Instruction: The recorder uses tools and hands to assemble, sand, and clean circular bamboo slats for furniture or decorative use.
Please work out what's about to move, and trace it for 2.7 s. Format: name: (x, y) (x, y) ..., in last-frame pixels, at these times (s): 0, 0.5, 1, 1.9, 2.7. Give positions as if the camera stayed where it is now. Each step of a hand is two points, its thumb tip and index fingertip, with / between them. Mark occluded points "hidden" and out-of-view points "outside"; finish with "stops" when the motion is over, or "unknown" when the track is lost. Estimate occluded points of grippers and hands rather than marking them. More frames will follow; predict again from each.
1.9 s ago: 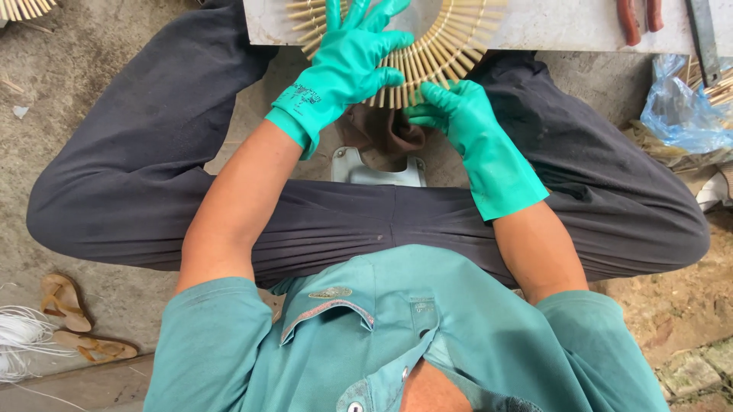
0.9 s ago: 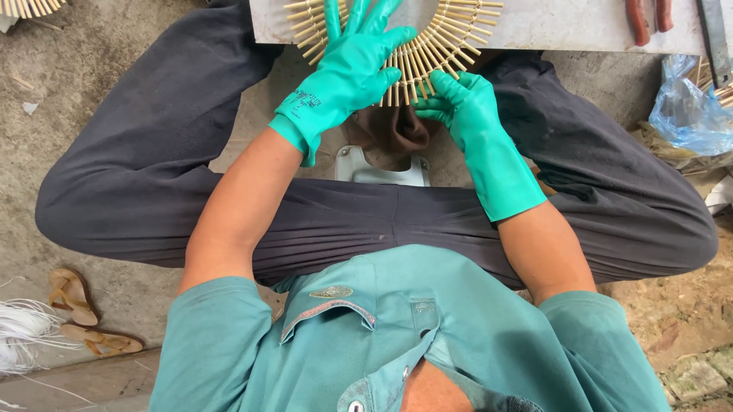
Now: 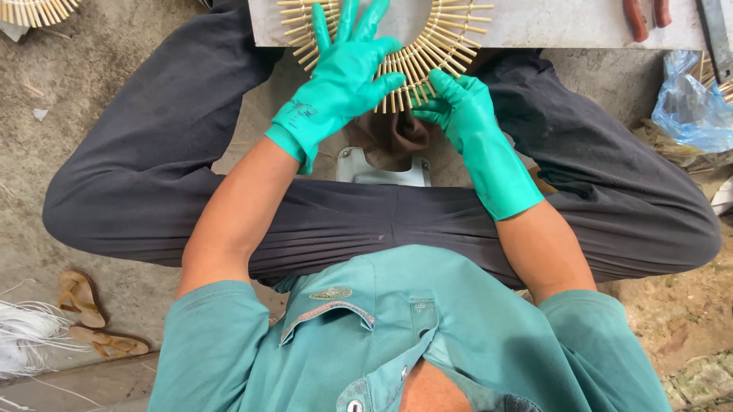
left hand: (398, 79)/(397, 51) (382, 73)/(383, 44) (404, 74)/(408, 34) (404, 77)/(405, 32) (398, 87)/(404, 48)

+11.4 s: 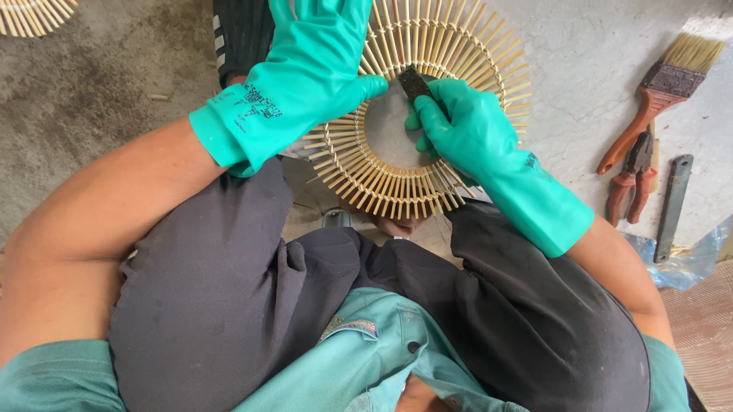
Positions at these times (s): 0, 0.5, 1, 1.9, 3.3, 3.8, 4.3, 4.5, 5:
dark flat metal blade: (431, 112) (438, 109) (431, 109) (437, 111) (442, 111) (444, 108) (450, 106) (442, 129) (444, 117)
right hand: (424, 101)/(420, 95) (426, 98)/(424, 100) (423, 102)/(418, 102) (426, 101)/(421, 96) (433, 95)/(425, 98) (434, 92)/(426, 97) (440, 91)/(433, 93) (435, 122)/(435, 124) (433, 105)/(428, 102)

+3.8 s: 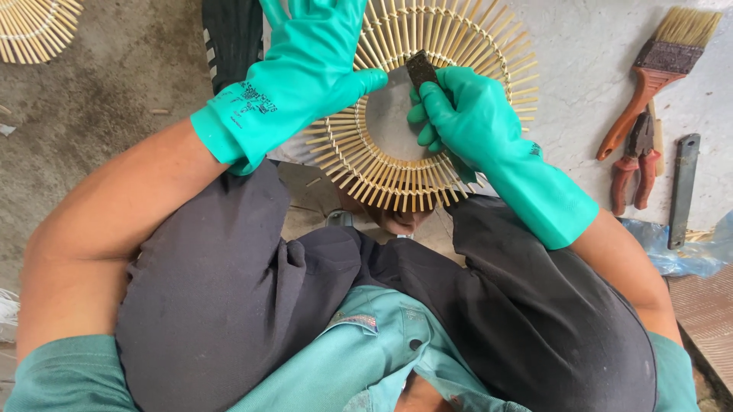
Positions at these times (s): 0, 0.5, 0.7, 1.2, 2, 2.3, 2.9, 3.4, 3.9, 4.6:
dark flat metal blade: (438, 103) (444, 101) (438, 125) (438, 112) (437, 112) (441, 109) (446, 108) (441, 113) (442, 102) (441, 108)
right hand: (426, 87)/(420, 94) (432, 86)/(426, 89) (429, 118)/(430, 120) (425, 100)/(422, 98) (425, 98)/(421, 110) (429, 92)/(424, 105) (433, 90)/(432, 103) (427, 98)/(421, 101) (428, 90)/(422, 101) (430, 89)/(425, 105)

